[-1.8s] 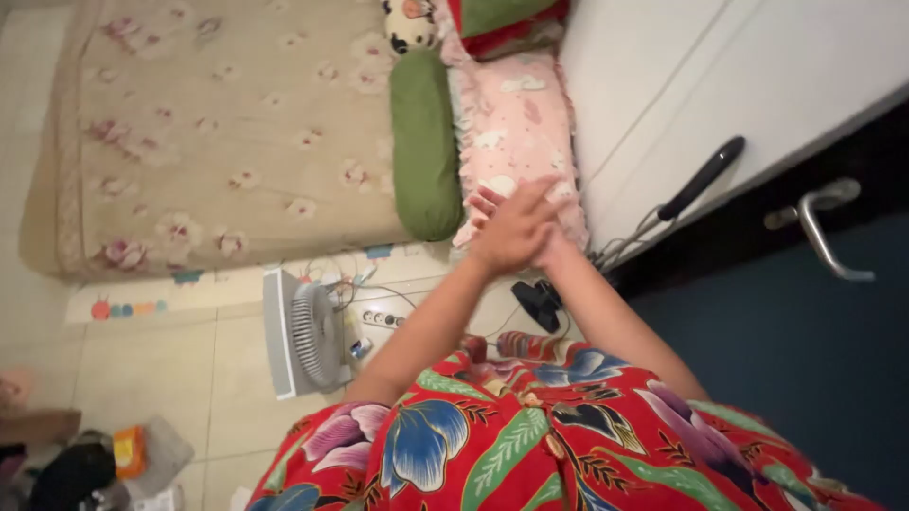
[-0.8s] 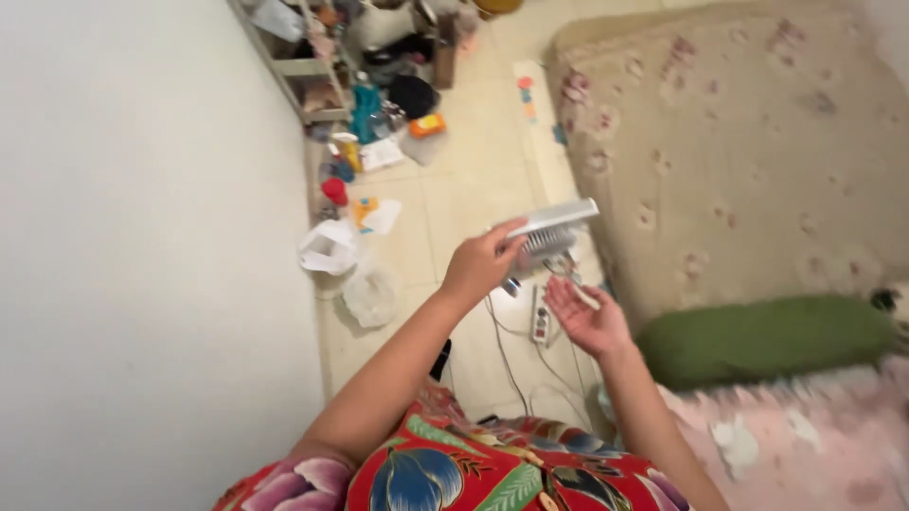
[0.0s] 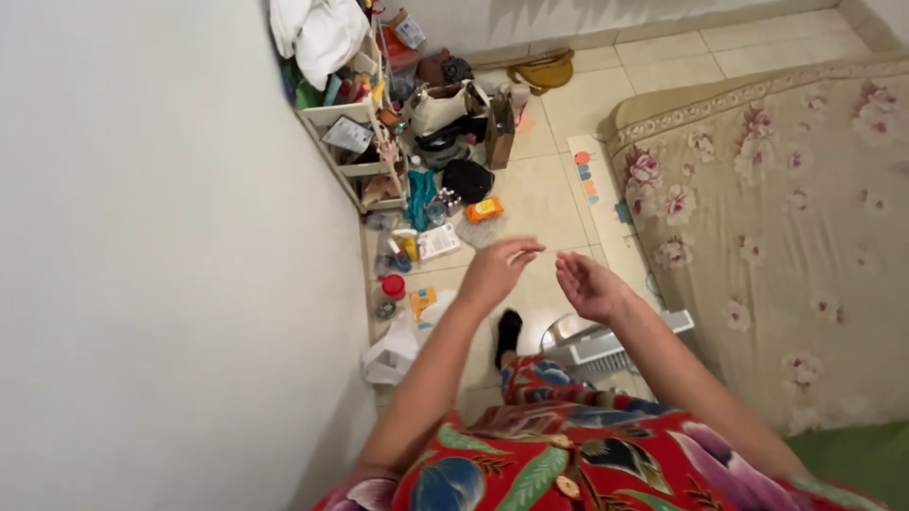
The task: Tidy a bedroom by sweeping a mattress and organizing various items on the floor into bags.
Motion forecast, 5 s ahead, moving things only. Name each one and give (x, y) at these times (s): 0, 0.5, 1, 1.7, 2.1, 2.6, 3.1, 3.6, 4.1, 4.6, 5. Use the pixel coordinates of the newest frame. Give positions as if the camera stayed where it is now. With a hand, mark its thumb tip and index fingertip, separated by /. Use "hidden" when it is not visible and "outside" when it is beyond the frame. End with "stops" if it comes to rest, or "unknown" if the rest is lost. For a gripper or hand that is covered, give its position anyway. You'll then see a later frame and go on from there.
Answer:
stick broom: hidden (516, 34) (516, 34) (516, 34) (516, 34) (516, 34) (516, 34) (537, 31) (537, 13) outside outside
left hand: (536, 252)/(537, 247) (579, 82)/(577, 77) outside/(584, 2) outside outside outside (577, 41)/(574, 34) (560, 52)/(561, 37) (565, 43)/(560, 32) outside outside
right hand: (575, 253)/(565, 254) (627, 115)/(616, 114) (647, 30)/(643, 30) outside outside outside (602, 52)/(604, 54) (587, 40)/(587, 32) (596, 27)/(597, 22) unknown

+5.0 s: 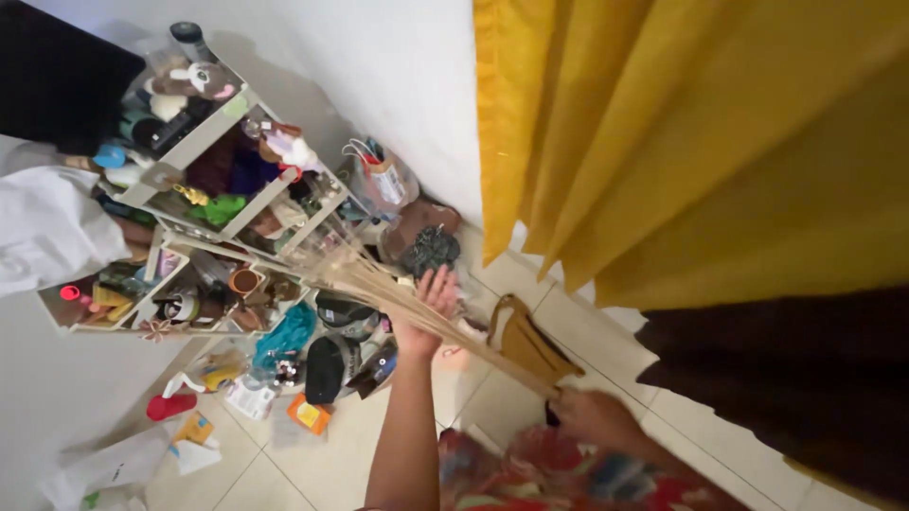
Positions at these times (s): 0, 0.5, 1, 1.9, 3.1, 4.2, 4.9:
stick broom: (426, 315) (457, 281) (527, 286) hidden hidden hidden hidden
left hand: (387, 297)/(431, 270) (394, 244)/(449, 212) (477, 221)/(534, 233) unknown
right hand: (560, 411)/(573, 408) (611, 391)/(618, 365) (702, 470)/(705, 472) outside outside unknown

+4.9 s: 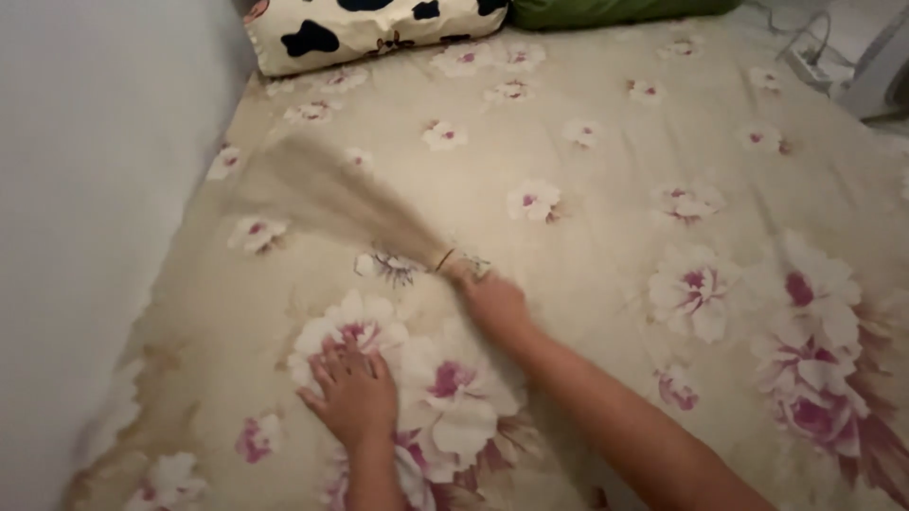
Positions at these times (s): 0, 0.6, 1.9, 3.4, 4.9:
stick broom: (376, 216) hidden (634, 154) (802, 436) outside
left hand: (371, 356)/(342, 337) (479, 380)/(449, 344) (358, 386)/(333, 364) (424, 462)/(388, 420) outside/(145, 497)

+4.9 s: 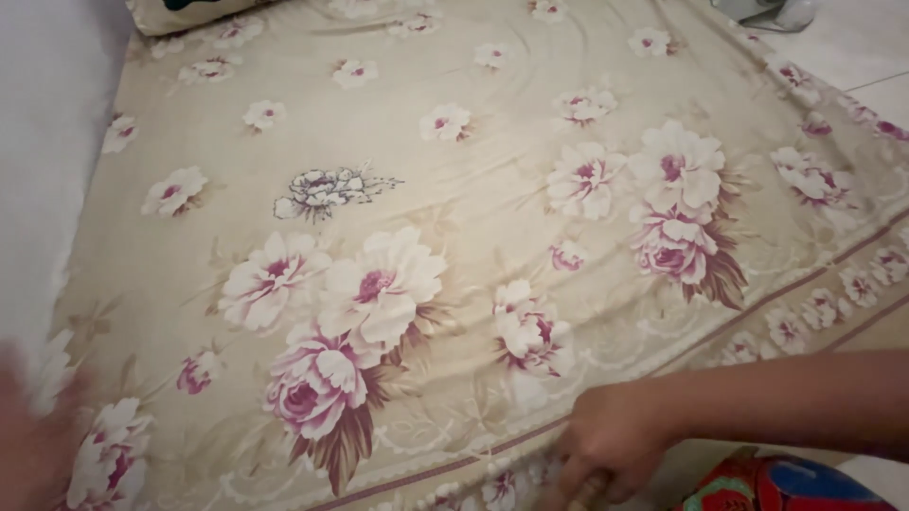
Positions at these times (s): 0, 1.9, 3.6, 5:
stick broom: (585, 494) (524, 171) hidden hidden
left hand: (93, 375)/(26, 343) (288, 340)/(257, 320) unknown
right hand: (598, 504)/(556, 505) (616, 259)/(610, 246) unknown

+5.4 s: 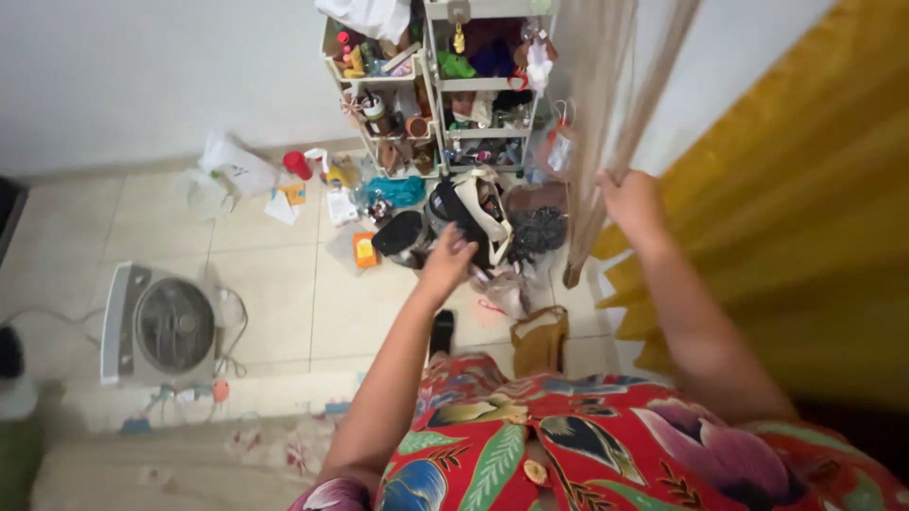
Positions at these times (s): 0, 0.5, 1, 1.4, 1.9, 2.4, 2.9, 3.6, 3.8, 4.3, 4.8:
stick broom: (604, 135) (667, 171) (545, 205) stops
left hand: (477, 248)/(457, 225) (376, 255)/(368, 248) (405, 220)/(404, 207) (466, 203)/(483, 169) (472, 190)/(480, 160) (453, 241)/(465, 216) (360, 224)/(364, 193) (204, 252)/(197, 234) (180, 252)/(187, 255) (142, 261)/(160, 258) (67, 247)/(51, 240)
right hand: (597, 175)/(606, 188) (662, 150)/(684, 147) (556, 209)/(562, 203) (483, 160)/(451, 156) (483, 160)/(457, 157) (456, 208)/(423, 203) (405, 231)/(390, 235) (433, 285)/(430, 282) (373, 277)/(371, 278) (342, 285)/(342, 290) (271, 260)/(281, 261)

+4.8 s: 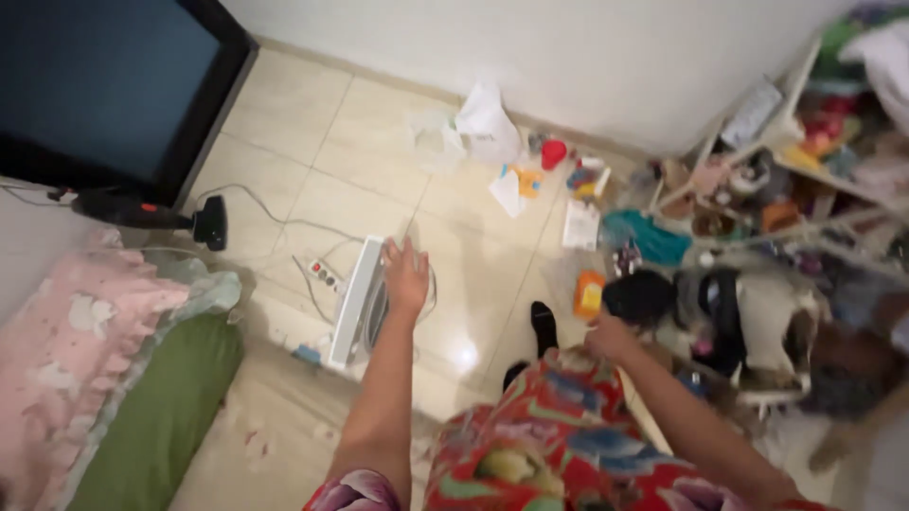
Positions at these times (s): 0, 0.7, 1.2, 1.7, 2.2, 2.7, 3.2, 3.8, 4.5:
translucent plastic bag with green print: (436, 139) (436, 139) (436, 139) (487, 167) (552, 191) (522, 187) (520, 172) (514, 173) (521, 116)
left hand: (423, 251)/(407, 232) (438, 162)/(429, 139) (433, 171)/(430, 152) (445, 162)/(436, 163) (506, 188)/(504, 189) (477, 165)/(478, 162) (478, 162)/(488, 154) (481, 175)/(477, 157) (497, 126)/(491, 112)
right hand: (586, 333)/(592, 335) (488, 149)/(475, 136) (446, 142)/(431, 135) (512, 167)/(505, 164) (564, 169)/(566, 171) (546, 172)/(545, 165) (569, 132)/(570, 124) (572, 161)/(553, 149) (563, 120)/(561, 89)

